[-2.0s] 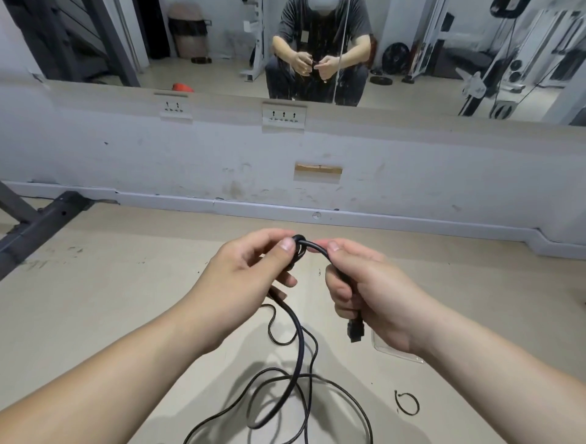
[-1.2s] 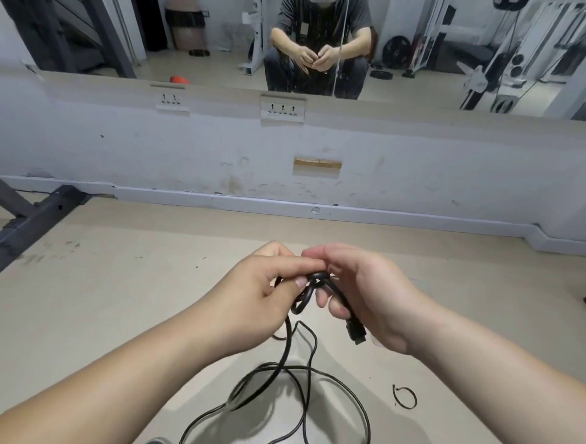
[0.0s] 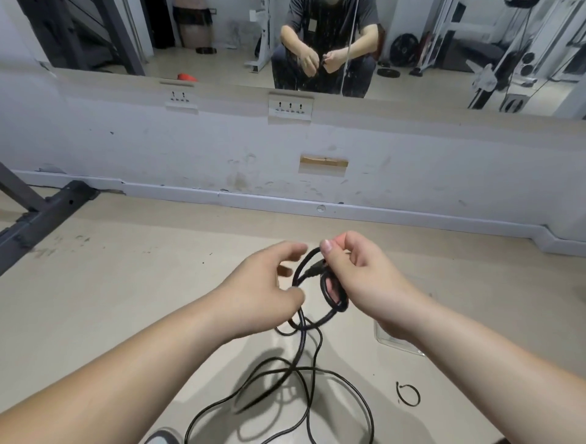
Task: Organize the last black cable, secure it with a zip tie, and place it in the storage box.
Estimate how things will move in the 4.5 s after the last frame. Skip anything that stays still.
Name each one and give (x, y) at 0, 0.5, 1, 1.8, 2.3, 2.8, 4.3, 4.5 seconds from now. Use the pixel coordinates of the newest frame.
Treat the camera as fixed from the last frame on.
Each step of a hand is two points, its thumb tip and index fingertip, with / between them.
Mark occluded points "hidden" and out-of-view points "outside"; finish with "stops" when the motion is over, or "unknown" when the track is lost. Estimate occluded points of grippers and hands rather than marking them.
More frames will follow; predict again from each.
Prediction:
long black cable: (303, 328) (328, 333) (280, 337) (287, 340) (282, 360) (277, 314) (256, 345) (235, 344)
left hand: (301, 287)/(313, 255) (295, 272)/(313, 258) (278, 266)/(302, 252) (316, 260)/(312, 225) (350, 305)/(349, 274) (274, 229)/(281, 232) (227, 215)/(239, 220) (202, 214)/(217, 221)
right hand: (322, 242)/(327, 259) (320, 271)/(312, 263) (333, 261)/(313, 263) (332, 243)/(315, 242) (319, 243)/(305, 247) (338, 240)/(326, 249) (312, 273)/(305, 275) (313, 270)/(321, 299)

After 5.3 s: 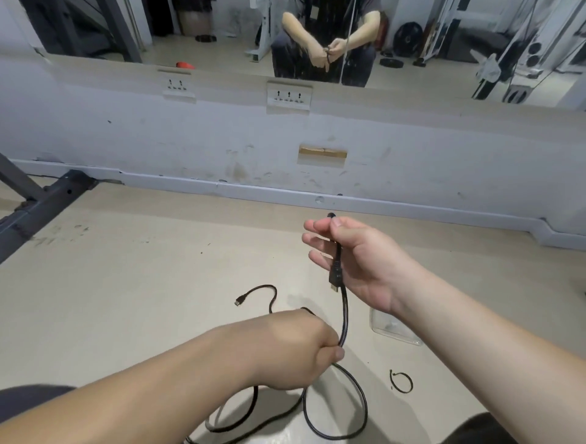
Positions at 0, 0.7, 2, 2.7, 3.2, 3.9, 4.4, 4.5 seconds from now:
long black cable: (345, 325) (232, 339) (341, 299) (246, 370) (310, 275) (334, 259) (249, 335) (267, 335)
left hand: (337, 345)/(307, 357) (292, 229)/(289, 234) (344, 311)/(324, 318) (293, 226)/(297, 233) (314, 290)/(317, 300) (330, 271)/(327, 286) (283, 205)/(271, 234) (275, 208)/(289, 235)
right hand: (327, 228)/(311, 229) (297, 239)/(291, 268) (327, 215)/(322, 225) (298, 226)/(304, 260) (342, 201)/(325, 220) (339, 207)/(327, 218) (293, 226)/(294, 248) (300, 222)/(302, 243)

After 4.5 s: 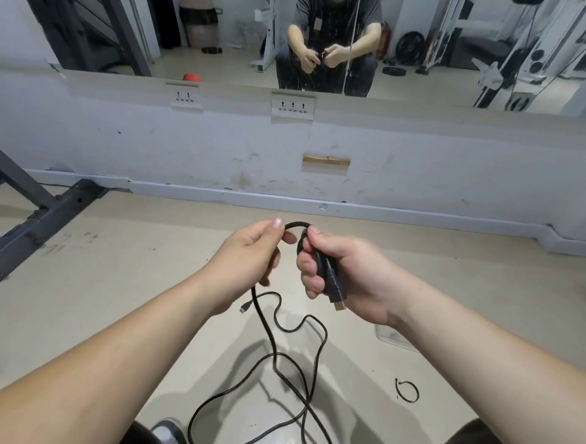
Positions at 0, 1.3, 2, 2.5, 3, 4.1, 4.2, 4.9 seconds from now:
long black cable: (272, 341) (315, 270) (279, 292) (345, 255) (348, 266) (321, 285) (318, 277) (344, 268)
left hand: (279, 217)/(293, 243) (308, 235)/(293, 244) (279, 216)/(314, 247) (339, 316)/(326, 327) (309, 293)/(295, 308) (296, 260)/(315, 255) (293, 245)/(320, 250) (319, 351)/(320, 345)
right hand: (304, 231)/(306, 251) (308, 231)/(295, 271) (286, 244)/(295, 267) (342, 213)/(331, 231) (333, 227)/(327, 245) (291, 244)/(302, 279) (296, 238)/(295, 272) (331, 214)/(312, 248)

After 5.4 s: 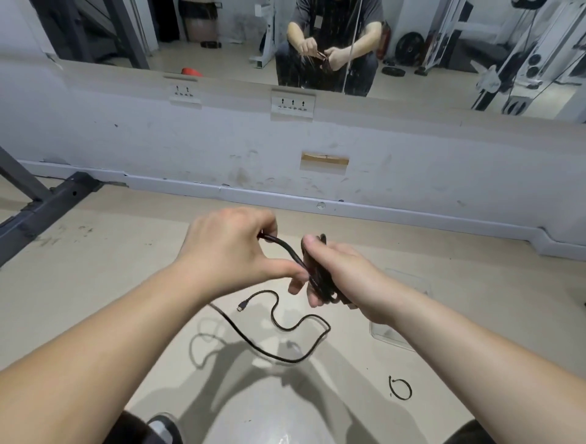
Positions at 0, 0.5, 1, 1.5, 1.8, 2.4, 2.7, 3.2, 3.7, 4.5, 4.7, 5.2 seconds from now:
long black cable: (320, 279) (319, 294) (340, 256) (354, 225) (323, 276) (334, 270) (331, 262) (372, 221) (326, 268) (324, 292) (319, 285) (305, 255)
left hand: (309, 270)/(266, 241) (301, 236)/(296, 246) (311, 296)/(315, 303) (337, 282)/(333, 294) (309, 254)/(285, 246) (286, 244)/(289, 288) (298, 274)/(301, 319) (318, 343)/(321, 349) (309, 228)/(294, 236) (308, 215)/(311, 246) (295, 209)/(291, 245) (281, 228)/(291, 255)
right hand: (304, 236)/(303, 279) (291, 258)/(290, 299) (335, 209)/(319, 236) (330, 223)/(335, 235) (315, 224)/(300, 275) (322, 234)/(322, 254) (317, 226)/(308, 256) (358, 209)/(354, 225) (322, 215)/(312, 270) (313, 227)/(312, 254) (307, 248)/(304, 258) (319, 224)/(330, 251)

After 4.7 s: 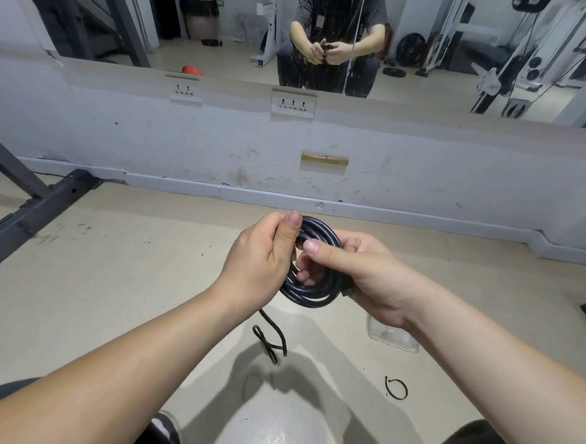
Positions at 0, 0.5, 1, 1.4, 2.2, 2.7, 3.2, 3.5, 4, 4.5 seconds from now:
long black cable: (316, 286) (303, 256) (353, 225) (329, 248) (307, 245) (323, 240) (326, 218) (355, 204) (308, 256) (307, 279)
left hand: (294, 210)/(289, 246) (280, 228)/(289, 255) (347, 336)/(353, 341) (324, 255)/(330, 274) (296, 249)/(314, 261) (310, 276)/(315, 287) (330, 296)/(334, 295) (332, 315)/(343, 313) (308, 264)/(275, 257) (281, 257)/(284, 239)
right hand: (305, 249)/(302, 259) (317, 225)/(328, 252) (353, 211)/(357, 224) (328, 217)/(327, 251) (334, 211)/(316, 230) (335, 213)/(331, 231) (333, 205)/(334, 221) (345, 205)/(350, 213) (307, 246)/(318, 263) (322, 241)/(313, 262)

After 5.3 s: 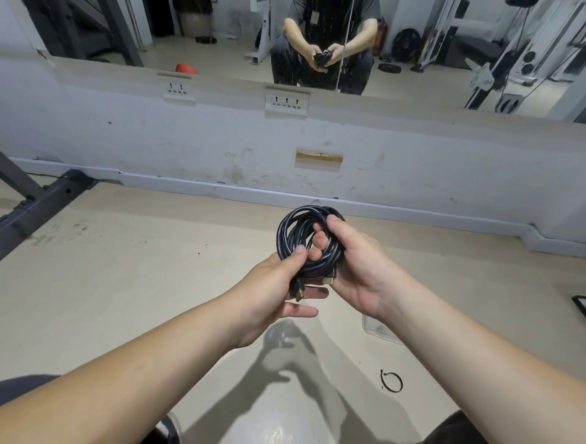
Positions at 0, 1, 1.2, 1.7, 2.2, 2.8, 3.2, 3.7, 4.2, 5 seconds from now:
long black cable: (302, 236) (306, 281) (316, 299) (324, 305) (363, 369) (362, 351) (355, 344) (351, 340) (339, 308) (294, 287)
black zip tie: (392, 381) (392, 381) (392, 381) (392, 381) (392, 381) (392, 381) (392, 381) (371, 371) (373, 307) (326, 306)
left hand: (304, 245)/(320, 254) (295, 251)/(292, 225) (305, 268)/(318, 244) (303, 266)/(320, 273) (378, 348)/(361, 335) (369, 353)/(356, 351) (359, 353)/(347, 352) (355, 348)/(344, 345) (344, 318)/(330, 312) (310, 292)/(297, 278)
right hand: (324, 218)/(315, 229) (310, 239)/(318, 219) (313, 246)/(308, 262) (317, 247)/(322, 258) (384, 319)/(370, 318) (379, 386)/(388, 393) (383, 401)/(385, 404) (375, 371)/(372, 368) (363, 301)/(356, 288) (313, 286)/(315, 277)

